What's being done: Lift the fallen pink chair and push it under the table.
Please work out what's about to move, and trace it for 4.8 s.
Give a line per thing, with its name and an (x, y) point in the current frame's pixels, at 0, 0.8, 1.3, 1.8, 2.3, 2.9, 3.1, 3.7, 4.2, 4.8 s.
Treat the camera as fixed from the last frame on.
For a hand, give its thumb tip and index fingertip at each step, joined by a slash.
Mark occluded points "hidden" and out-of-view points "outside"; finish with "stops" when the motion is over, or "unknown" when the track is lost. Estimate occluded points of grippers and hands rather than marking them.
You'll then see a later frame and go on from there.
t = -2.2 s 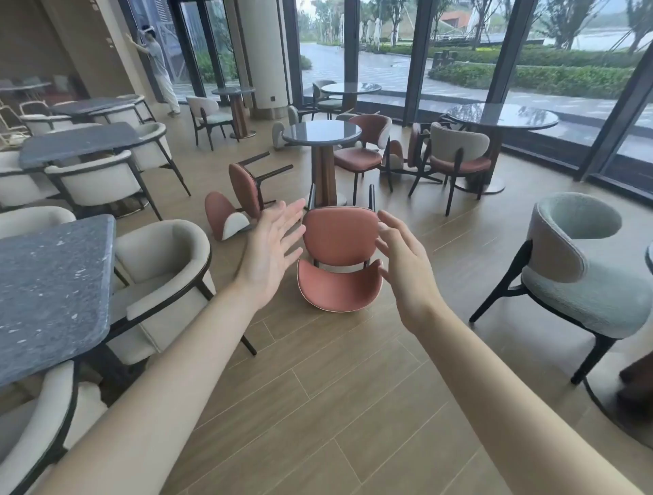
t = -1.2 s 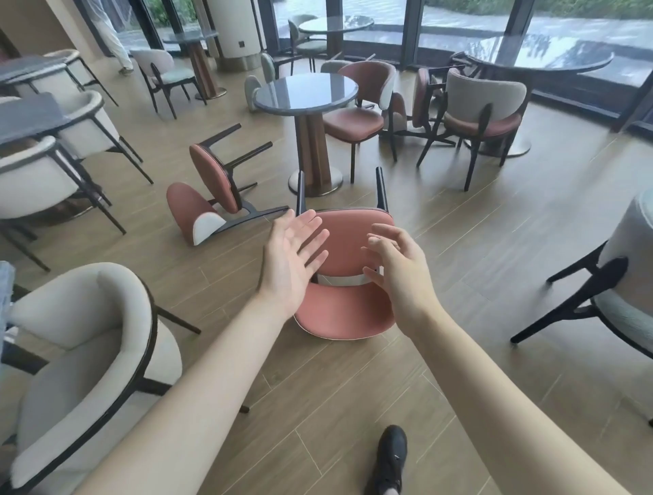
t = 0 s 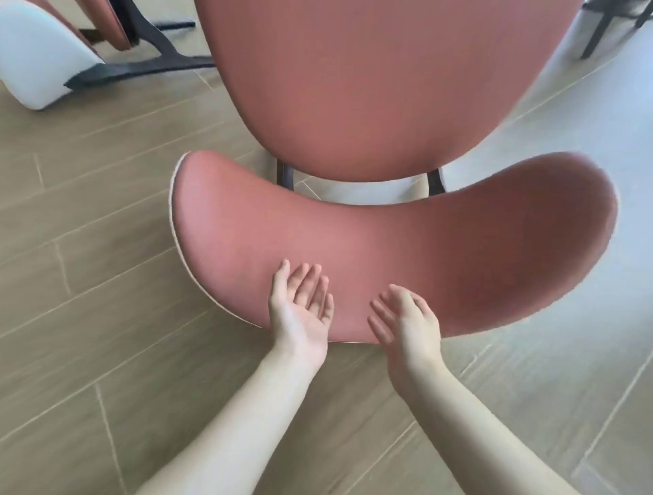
pink upholstered chair with black legs: (383, 153) (370, 174) (388, 129) outside outside outside outside outside outside outside
left hand: (293, 260)/(313, 267) (310, 293)/(293, 309) (311, 259)/(284, 289) outside outside outside outside outside outside outside
right hand: (389, 291)/(386, 289) (393, 303)/(405, 323) (432, 271)/(447, 301) outside outside outside outside outside outside outside

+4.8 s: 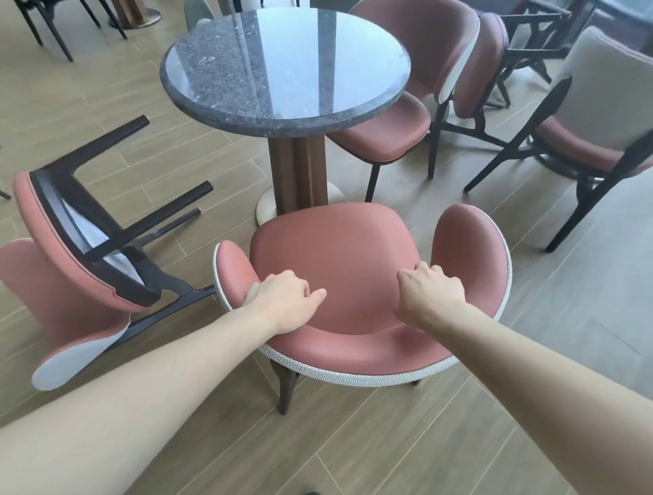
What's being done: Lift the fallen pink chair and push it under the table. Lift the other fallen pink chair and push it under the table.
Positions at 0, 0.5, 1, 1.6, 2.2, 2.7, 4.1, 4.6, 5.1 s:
pink upholstered chair with black legs: (352, 294) (355, 294) (369, 298) (373, 293) (392, 275) (400, 266) (357, 268) stops
left hand: (322, 287)/(298, 313) (272, 294)/(278, 277) (273, 290)/(236, 261) (266, 281)/(234, 255) (295, 275)/(263, 248) (310, 269)/(275, 244) (348, 242)/(341, 231) (60, 332)/(80, 314) outside
right hand: (406, 301)/(407, 290) (424, 264)/(428, 244) (449, 244)/(454, 212) (454, 243)/(460, 221) (461, 220)/(459, 188) (462, 207)/(461, 176) (342, 235)/(336, 229) (103, 290)/(90, 281) (1, 371)/(3, 350)

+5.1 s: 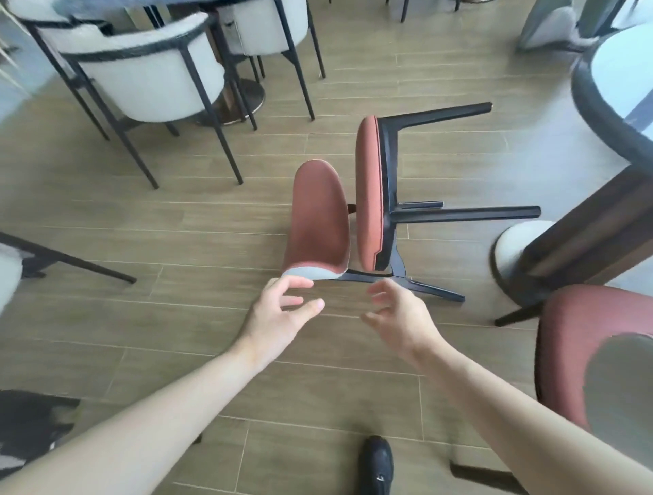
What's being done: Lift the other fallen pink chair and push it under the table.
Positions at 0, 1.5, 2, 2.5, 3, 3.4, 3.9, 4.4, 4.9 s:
pink upholstered chair with black legs: (365, 204) (365, 204) (365, 204) (365, 204) (365, 204) (365, 204) (350, 241) (352, 243) (358, 202)
left hand: (322, 300)/(315, 285) (306, 161)/(314, 148) (342, 150)/(353, 146) (318, 161)/(321, 163) (289, 169)/(292, 176) (291, 195)/(289, 203) (303, 219)/(301, 231) (303, 217)/(302, 225) (291, 188)/(284, 193)
right hand: (364, 311)/(366, 291) (314, 192)/(321, 196) (341, 176)/(339, 179) (322, 186)/(319, 188) (281, 198)/(279, 200) (287, 218)/(283, 222) (302, 252)/(291, 268) (303, 250)/(297, 264) (289, 222)/(280, 242)

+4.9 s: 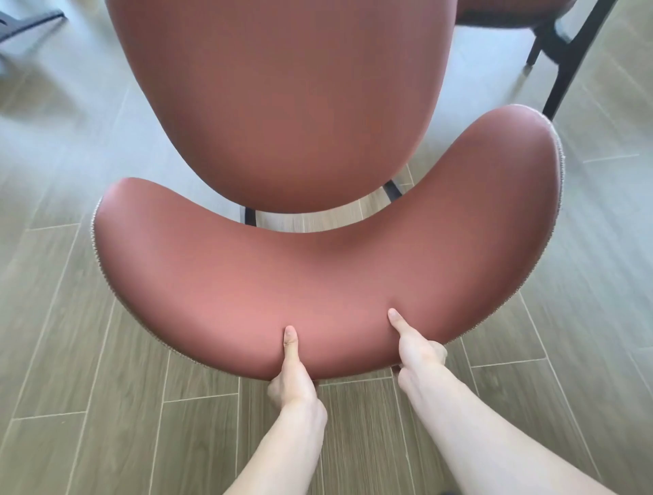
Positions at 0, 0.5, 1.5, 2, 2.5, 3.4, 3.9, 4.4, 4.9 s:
pink upholstered chair with black legs: (311, 194) (287, 116) (276, 33) outside outside (268, 39) (264, 63) (317, 43) (392, 58)
left hand: (293, 326)/(294, 355) (214, 281)/(218, 369) (297, 106)/outside outside outside outside outside outside outside
right hand: (386, 309)/(410, 338) (429, 244)/(571, 287) (411, 48)/outside outside outside outside outside outside outside

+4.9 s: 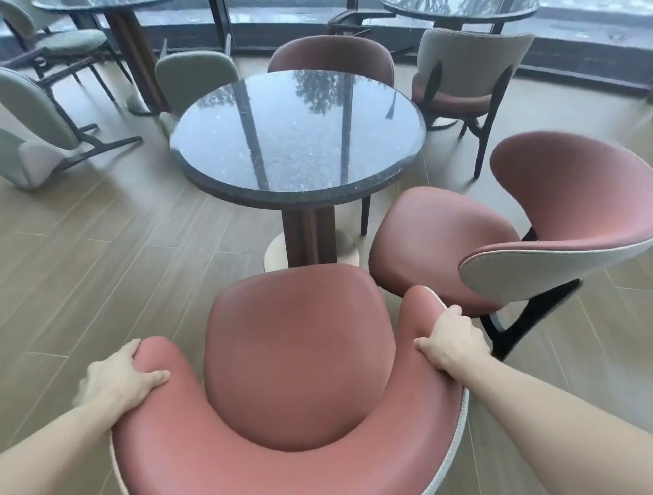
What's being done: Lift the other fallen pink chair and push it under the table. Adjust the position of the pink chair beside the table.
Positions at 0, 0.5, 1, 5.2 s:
pink upholstered chair with black legs: (296, 393) (281, 400) (281, 408) (297, 384)
left hand: (164, 377)/(133, 346) (155, 375)/(115, 346) (158, 382)/(128, 347) unknown
right hand: (421, 342)/(449, 327) (411, 354)/(437, 339) (406, 361)/(454, 335) unknown

